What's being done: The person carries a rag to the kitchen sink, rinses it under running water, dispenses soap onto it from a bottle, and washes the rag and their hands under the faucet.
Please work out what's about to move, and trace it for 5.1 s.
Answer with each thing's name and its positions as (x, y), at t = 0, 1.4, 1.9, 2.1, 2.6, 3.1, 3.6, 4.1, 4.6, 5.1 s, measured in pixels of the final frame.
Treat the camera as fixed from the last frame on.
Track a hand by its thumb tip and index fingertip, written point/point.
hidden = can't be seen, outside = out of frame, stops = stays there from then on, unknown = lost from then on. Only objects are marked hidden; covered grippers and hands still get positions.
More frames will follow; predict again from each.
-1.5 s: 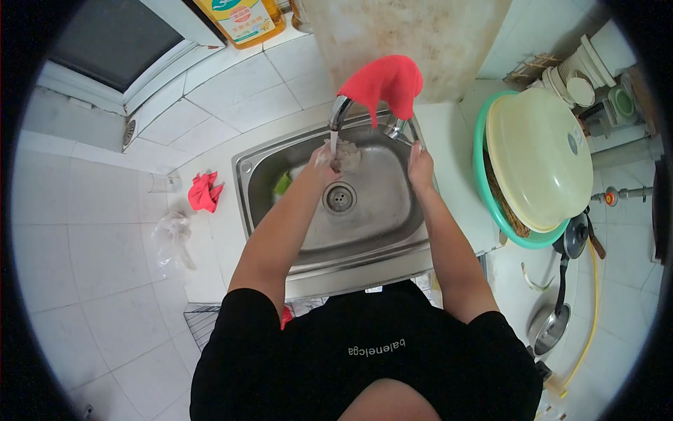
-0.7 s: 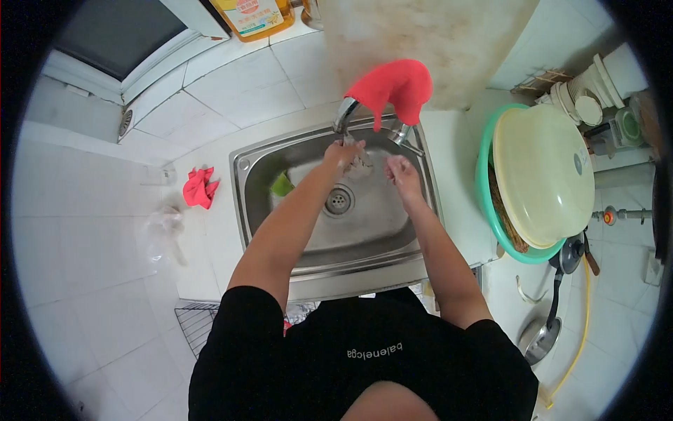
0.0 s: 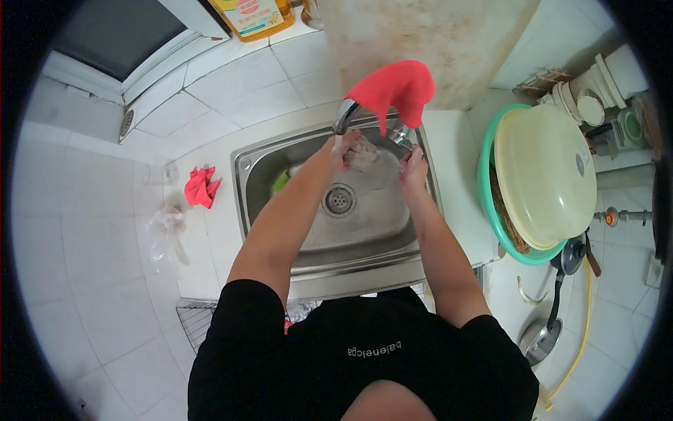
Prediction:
grey-beige rag: (361, 155) (325, 172) (325, 176) (323, 173) (335, 179) (324, 172) (335, 186) (321, 171) (322, 173) (300, 180)
left hand: (360, 131)/(358, 141) (320, 163)/(335, 168) (305, 163)/(324, 164) (311, 165)/(336, 166) (319, 162)/(331, 163) (321, 162)/(332, 159) (321, 166)/(324, 168) (316, 179)/(309, 164) (287, 164)/(291, 163) (267, 161)/(273, 156)
right hand: (416, 144)/(406, 159) (316, 182)/(323, 179) (319, 159)/(323, 157) (315, 173)/(321, 155) (322, 161)/(330, 162) (316, 169)/(322, 158) (321, 162)/(325, 163) (317, 159)/(326, 156) (349, 176)/(349, 159) (339, 166)/(340, 157)

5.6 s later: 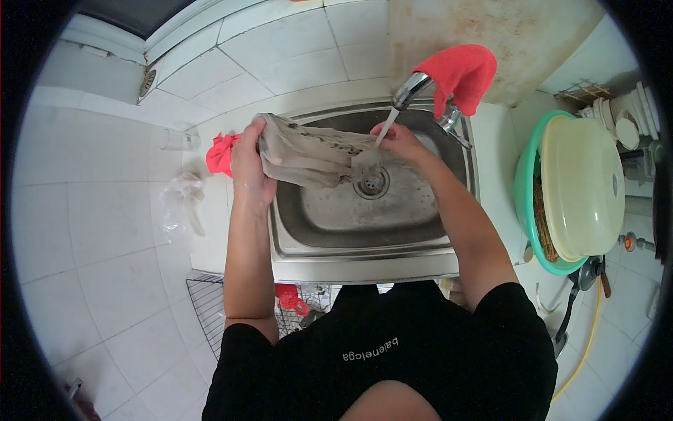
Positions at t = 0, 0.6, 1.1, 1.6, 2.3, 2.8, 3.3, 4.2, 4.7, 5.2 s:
grey-beige rag: (313, 154) (322, 173) (333, 167) (342, 173) (363, 156) (370, 174) (375, 168) (376, 161) (366, 152) (376, 165)
left hand: (263, 122)/(276, 121) (311, 137)/(318, 147) (314, 152)/(321, 154) (285, 180)/(281, 171) (353, 140)/(371, 146) (365, 154)/(375, 157) (358, 152)/(373, 160) (362, 145)/(365, 150) (358, 137)/(378, 139) (364, 144)/(376, 145)
right hand: (374, 145)/(372, 134) (325, 156)/(323, 146) (359, 138)/(359, 140) (402, 148)/(405, 141) (359, 143)/(368, 141) (359, 150)/(368, 152) (373, 141)/(372, 148) (370, 137)/(367, 140) (357, 152)/(362, 145) (361, 139)/(363, 143)

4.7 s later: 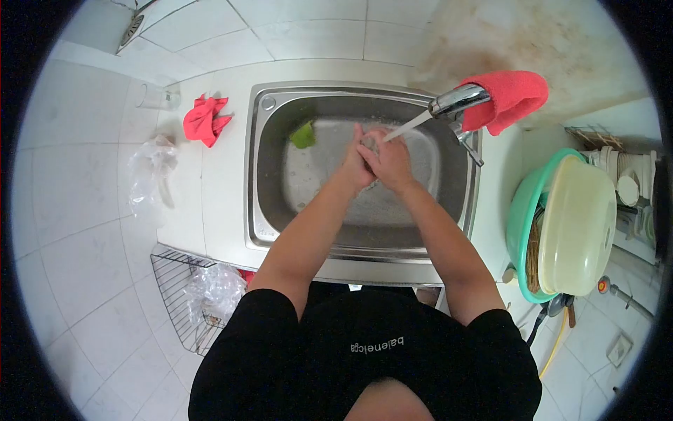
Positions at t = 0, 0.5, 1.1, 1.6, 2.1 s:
grey-beige rag: (370, 145) (374, 158) (374, 140) (378, 161) hidden
right hand: (363, 145)/(369, 138) (365, 127)/(365, 132) (366, 145)/(375, 134) (370, 123)/(372, 129) (369, 146)/(376, 136)

